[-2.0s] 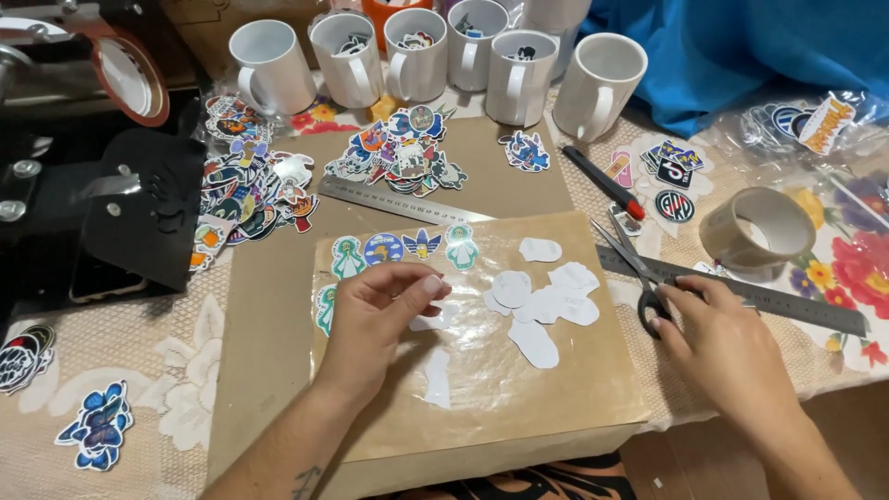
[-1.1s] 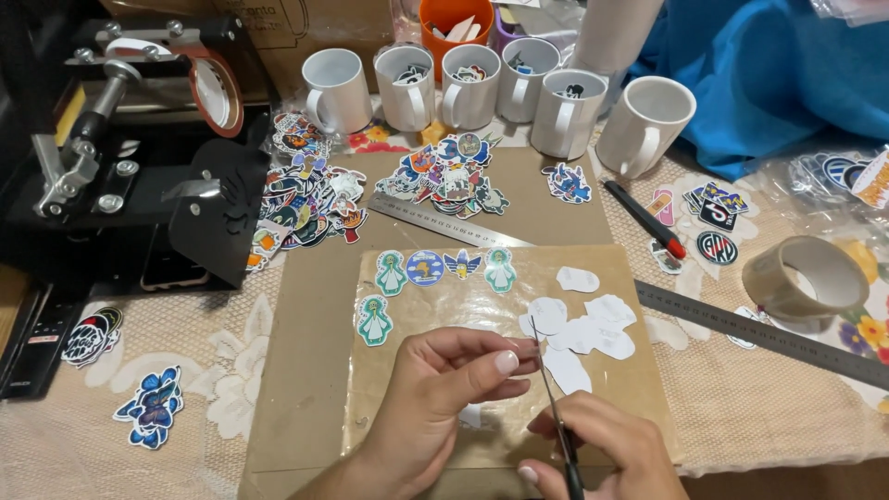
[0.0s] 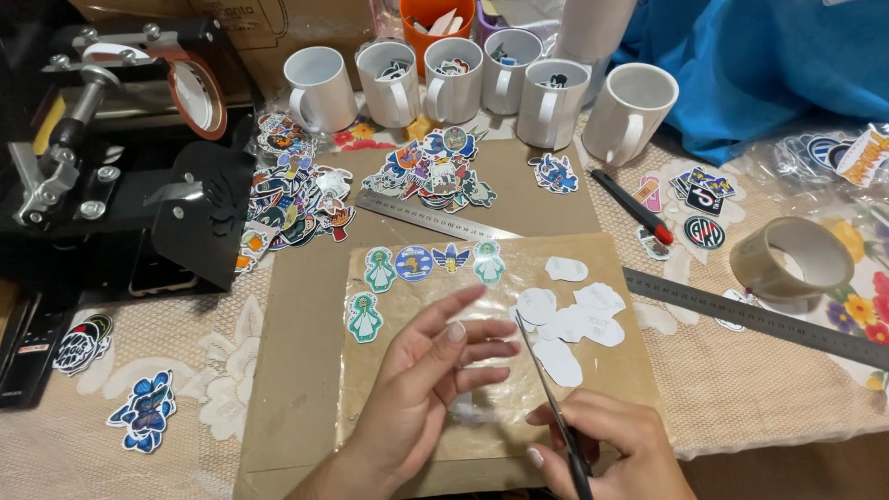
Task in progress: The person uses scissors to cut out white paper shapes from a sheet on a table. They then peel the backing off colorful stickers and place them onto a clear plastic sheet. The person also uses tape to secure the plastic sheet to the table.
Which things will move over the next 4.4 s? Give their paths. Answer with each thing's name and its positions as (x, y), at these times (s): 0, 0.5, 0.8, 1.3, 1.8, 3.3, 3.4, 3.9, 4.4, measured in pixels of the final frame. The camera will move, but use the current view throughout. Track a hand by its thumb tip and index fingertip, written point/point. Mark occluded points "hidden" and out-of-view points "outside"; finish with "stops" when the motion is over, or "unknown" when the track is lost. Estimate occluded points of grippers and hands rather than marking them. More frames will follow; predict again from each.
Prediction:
black-handled scissors: (553, 406) (604, 399) (639, 394) (702, 356) (672, 328) (635, 273) stops
red beer bottle sticker: (462, 330) (462, 330) (462, 330) (469, 331) (468, 366) (518, 257) stops
left hand: (468, 333)/(484, 293) (494, 367)/(488, 275) (424, 343)/(402, 274) (416, 360)/(449, 308) (445, 389)/(428, 307) (437, 400)/(397, 321) (437, 399)/(396, 321) (435, 400)/(396, 322) (428, 383)/(431, 353)

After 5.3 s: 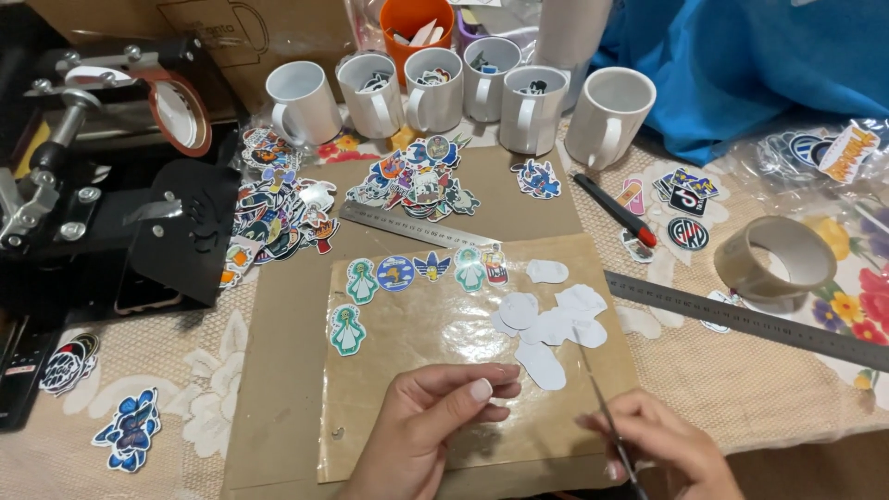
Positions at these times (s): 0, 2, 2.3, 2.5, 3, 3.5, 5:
black-handled scissors: (611, 424) (613, 447) (691, 350) (702, 343) (676, 326) stops
yellow and white oval sticker: (547, 271) (547, 271) (547, 271) (547, 271) (554, 261) (535, 308) (517, 260)
left hand: (488, 387)/(508, 372) (505, 358)/(485, 277) (483, 303)/(547, 244) (502, 288)/(551, 244) (524, 295)/(509, 217) (497, 354)/(484, 265) (483, 339)/(428, 253)
right hand: (589, 419)/(593, 427) outside/(588, 492) (664, 389)/(692, 357) (686, 390)/(710, 335) (693, 372)/(690, 336) (543, 318)/(547, 310) (522, 272)/(536, 236)

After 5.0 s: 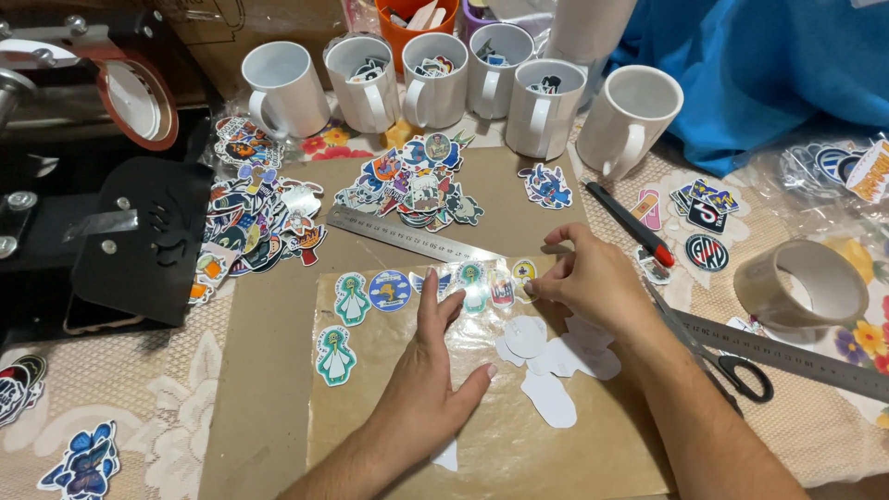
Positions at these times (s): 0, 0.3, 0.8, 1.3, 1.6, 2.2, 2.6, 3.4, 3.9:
black-handled scissors: (694, 347) (694, 347) (689, 340) (696, 345) (711, 349) (560, 443) (561, 444) (587, 465) (603, 477)
left hand: (489, 371)/(428, 273) (475, 359)/(478, 299) (474, 345)/(488, 331) (469, 346)/(466, 313) (476, 345)/(481, 329) (490, 373)/(492, 357) (494, 376)/(493, 356) (501, 415)/(514, 413) (506, 377)/(510, 369)
right hand: (530, 291)/(545, 250) (530, 292)/(521, 287) (702, 360)/(710, 337) (723, 396)/(713, 348) (718, 413)/(726, 355) (541, 499)/(549, 461) outside/(551, 460) unknown

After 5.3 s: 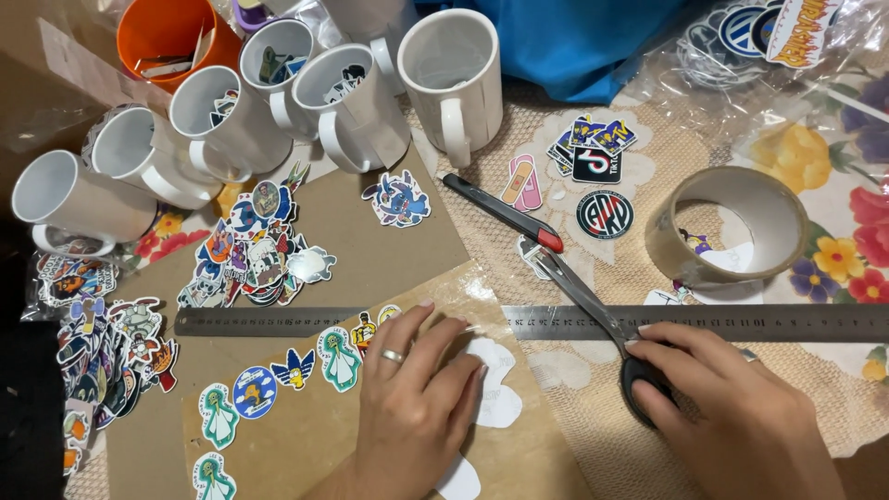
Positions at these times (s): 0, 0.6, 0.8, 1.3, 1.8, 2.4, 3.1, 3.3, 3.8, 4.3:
black-handled scissors: (604, 319) (606, 327) (593, 324) (550, 404) (550, 404) (550, 404) (550, 404) (566, 384) (594, 347) outside
yellow Lisa Simpson sticker: (490, 360) (493, 362) (464, 390) (408, 413) (387, 404) (426, 307) (425, 318) (416, 314) stops
left hand: (479, 362)/(472, 360) (472, 382)/(475, 359) (444, 409)/(447, 375) (384, 452)/(400, 424) (352, 455)/(365, 405) (291, 401)/(265, 357) (301, 401)/(295, 366) (312, 406)/(309, 410) (335, 451)/(319, 414) outside/(297, 480)
right hand: (644, 379)/(631, 351) (642, 384)/(629, 352) (628, 375)/(615, 332) (440, 477)/(436, 437) (398, 410)/(404, 404) (423, 295)/(435, 275) (446, 318)/(420, 328) (489, 310)/(480, 288) (641, 387)/(629, 329) outside

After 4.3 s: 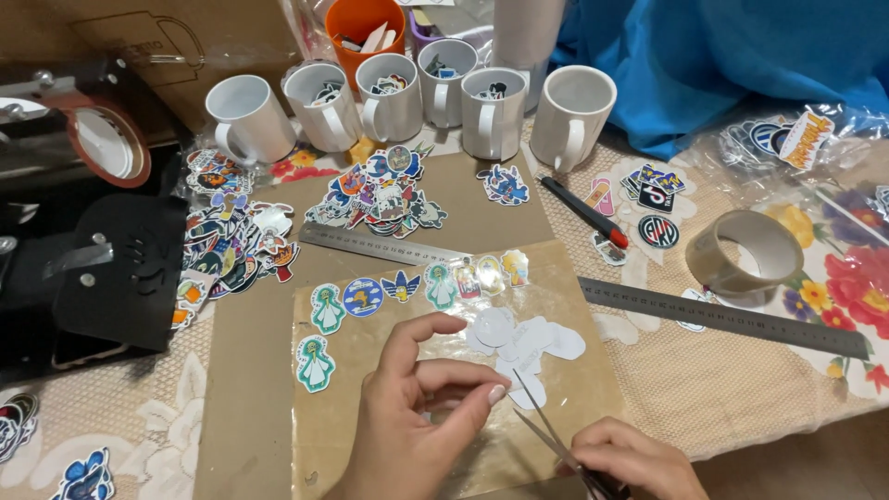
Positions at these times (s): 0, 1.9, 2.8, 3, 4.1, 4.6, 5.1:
black-handled scissors: (563, 451) (607, 439) (651, 345) (647, 336) stops
round green sticker: (493, 326) (493, 326) (480, 348) (489, 376) (373, 349) (358, 341) (355, 338)
left hand: (500, 391)/(463, 328) (477, 368)/(488, 353) (470, 351)/(480, 339) (472, 370)/(489, 365) (340, 410)/(280, 355) (371, 429)/(296, 363) (368, 429)/(296, 361)
right hand: (588, 486)/(560, 475) (622, 478)/(611, 443) (674, 383)/(662, 349) (549, 402)/(552, 354) (382, 346)/(382, 340) (362, 334)/(374, 316) (367, 333)/(369, 324)

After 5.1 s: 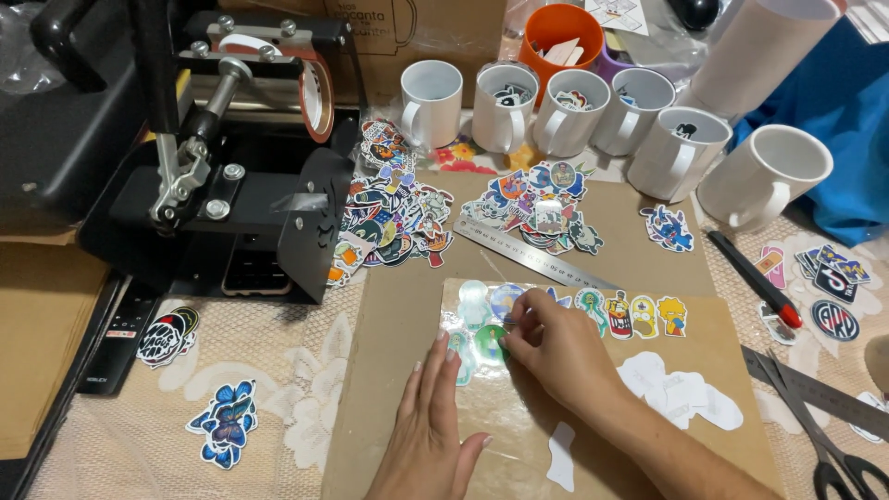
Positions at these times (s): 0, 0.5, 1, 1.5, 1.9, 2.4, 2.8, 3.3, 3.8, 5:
long yellow and blue cartoon sticker: (561, 456) (561, 456) (561, 456) (561, 456) (561, 456) (561, 456) (561, 456) (564, 464) (582, 478) (526, 339)
left hand: (491, 438)/(458, 355) (489, 437)/(442, 342) (571, 473)/(507, 348) (635, 470)/(635, 445) (674, 480)/(682, 478) (553, 496)/(567, 464) (554, 482)/(569, 461) outside/(563, 460) outside/(579, 465) (534, 438)/(514, 363)
right hand: (509, 342)/(516, 335) (526, 364)/(512, 352) (595, 410)/(583, 404) (666, 472)/(660, 472) (693, 490)/(678, 476) (755, 468)/(758, 450) (752, 473)/(756, 458) outside/(659, 470) (582, 493)/(597, 467) (532, 344)/(544, 314)

